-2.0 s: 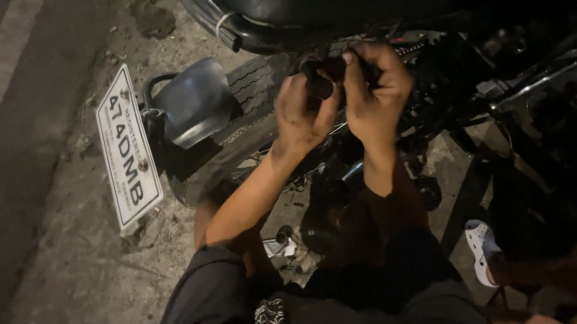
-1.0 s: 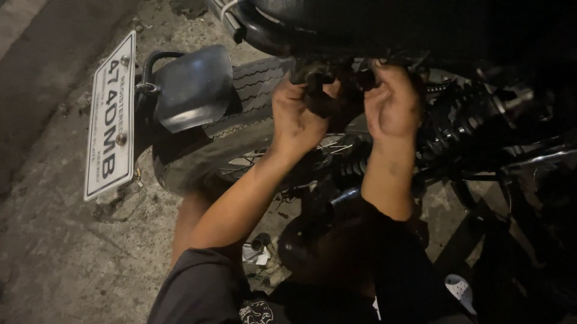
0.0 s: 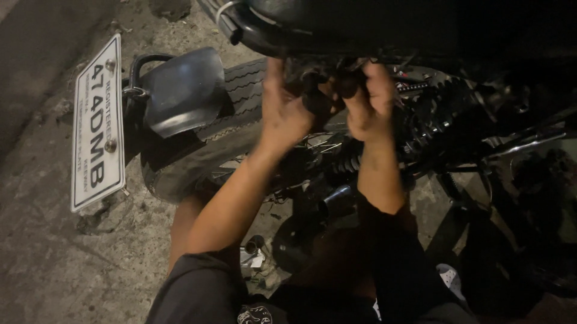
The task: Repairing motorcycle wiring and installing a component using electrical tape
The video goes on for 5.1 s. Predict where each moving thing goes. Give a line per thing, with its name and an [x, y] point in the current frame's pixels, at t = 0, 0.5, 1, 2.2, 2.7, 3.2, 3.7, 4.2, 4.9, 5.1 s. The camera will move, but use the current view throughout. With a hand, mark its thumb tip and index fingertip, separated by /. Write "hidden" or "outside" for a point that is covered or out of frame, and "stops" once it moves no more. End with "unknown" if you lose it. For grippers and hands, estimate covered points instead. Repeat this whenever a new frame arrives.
black turn signal light: [315, 95] [309, 96] [310, 99] hidden hidden hidden [308, 89] [302, 91] [310, 78] [314, 74]
left hand: [328, 84]/[309, 50] [332, 73]/[327, 93] [322, 68]/[310, 89] [313, 150]/[251, 112] unknown
right hand: [346, 83]/[345, 77] [359, 76]/[353, 73] [356, 72]/[352, 66] [361, 211]/[346, 200] [387, 299]/[376, 295] [393, 264]/[391, 232] [366, 71]/[375, 62] [353, 63]/[360, 63] [364, 72]/[365, 58] [368, 62]/[372, 54]

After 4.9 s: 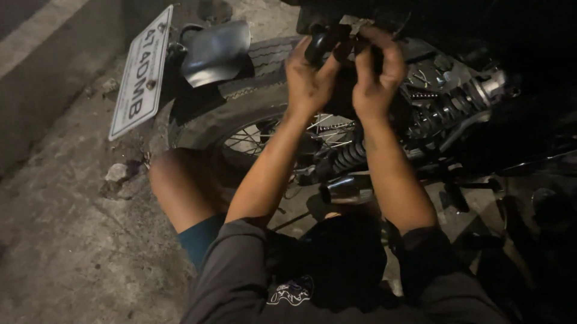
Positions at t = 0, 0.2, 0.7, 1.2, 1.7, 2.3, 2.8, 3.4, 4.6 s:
black turn signal light: [317, 47] [321, 44] [323, 45] [328, 50] [327, 46] [326, 47] [333, 45] [336, 47] [335, 51]
left hand: [339, 46]/[331, 50] [338, 45]/[334, 46] [340, 49]/[338, 46] [339, 51]/[332, 46] [343, 44]/[317, 18] [343, 48]/[338, 54] [347, 46]/[339, 51] [343, 49]/[343, 48] [349, 59]/[343, 69]
right hand: [365, 46]/[367, 34] [371, 41]/[375, 36] [370, 22]/[372, 16] [374, 28]/[369, 20] [377, 27]/[365, 23] [375, 30]/[368, 22] [376, 53]/[377, 41] [375, 22]/[408, 55] [382, 67]/[383, 53]

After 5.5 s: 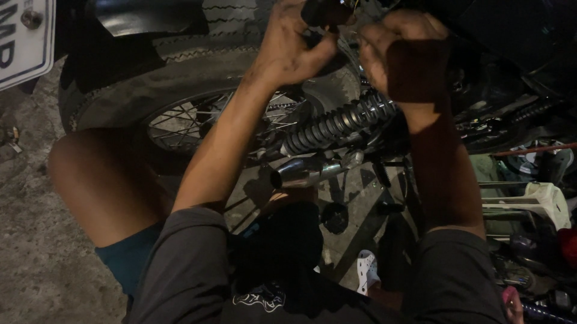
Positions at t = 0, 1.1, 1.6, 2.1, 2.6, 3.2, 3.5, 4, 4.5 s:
black turn signal light: [321, 11] [316, 5] [316, 1] [320, 2] stops
left hand: [339, 27]/[348, 27] [351, 31]/[358, 24] [355, 28]/[361, 24] [351, 30]/[350, 30] [353, 34]/[356, 26] [356, 34]/[362, 31] [353, 34]/[357, 32] [353, 34]/[359, 29] [353, 31]/[362, 24]
right hand: [366, 46]/[365, 32] [367, 45]/[373, 34] [371, 37]/[371, 33] [368, 44]/[377, 27] [361, 44]/[356, 42] [367, 38]/[367, 44] [364, 47]/[368, 39] [369, 36]/[367, 37] [370, 51]/[373, 36]

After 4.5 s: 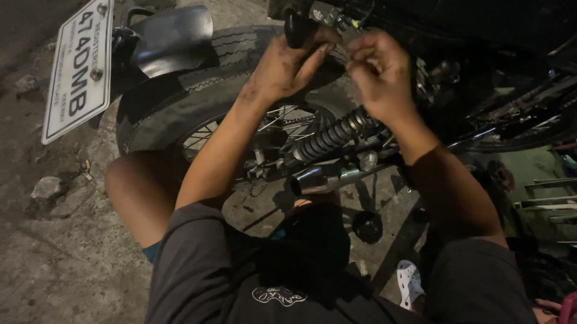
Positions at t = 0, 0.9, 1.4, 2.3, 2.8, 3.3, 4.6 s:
left hand: [328, 49]/[335, 43] [305, 37]/[304, 34] [308, 35]/[303, 31] [309, 33]/[301, 39] [304, 34]/[300, 26] [307, 39]/[305, 18] [316, 39]/[309, 28]
right hand: [352, 63]/[352, 50] [339, 50]/[337, 38] [329, 14]/[326, 10] [333, 52]/[338, 35] [335, 37]/[335, 28] [329, 29]/[325, 24] [318, 28]/[309, 17]

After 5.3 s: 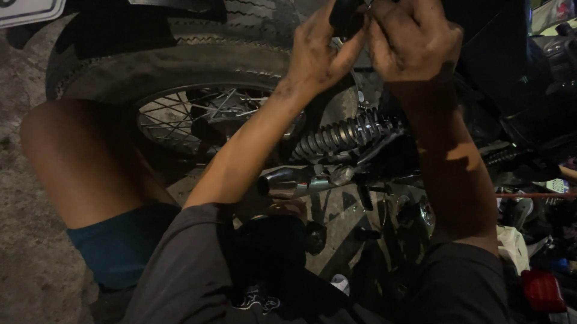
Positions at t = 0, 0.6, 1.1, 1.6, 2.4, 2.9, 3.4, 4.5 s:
right hand: [375, 14]/[374, 8] [379, 40]/[377, 21] [368, 19]/[370, 33] [371, 10]/[371, 3] [375, 5]/[375, 0] [376, 6]/outside [380, 8]/outside [375, 17]/[361, 21]

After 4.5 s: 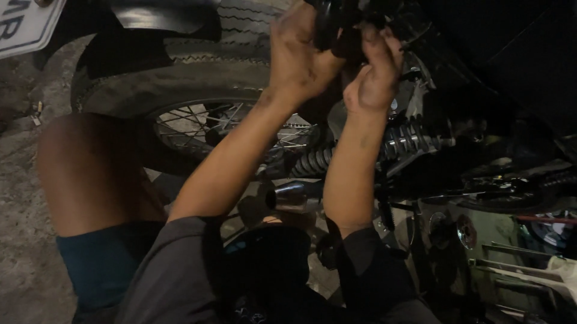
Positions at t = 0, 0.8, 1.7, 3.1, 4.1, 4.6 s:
black turn signal light: [328, 24] [340, 28] [347, 27] [346, 25] [331, 27] [327, 26]
left hand: [350, 28]/[329, 30] [347, 34]/[334, 41] [350, 33]/[341, 32] [347, 33]/[342, 34] [336, 47]/[311, 52] [343, 42]/[310, 52]
right hand: [371, 30]/[357, 34] [371, 37]/[371, 31] [374, 39]/[379, 28] [356, 56]/[377, 11] [369, 52]/[377, 26] [372, 45]/[366, 39]

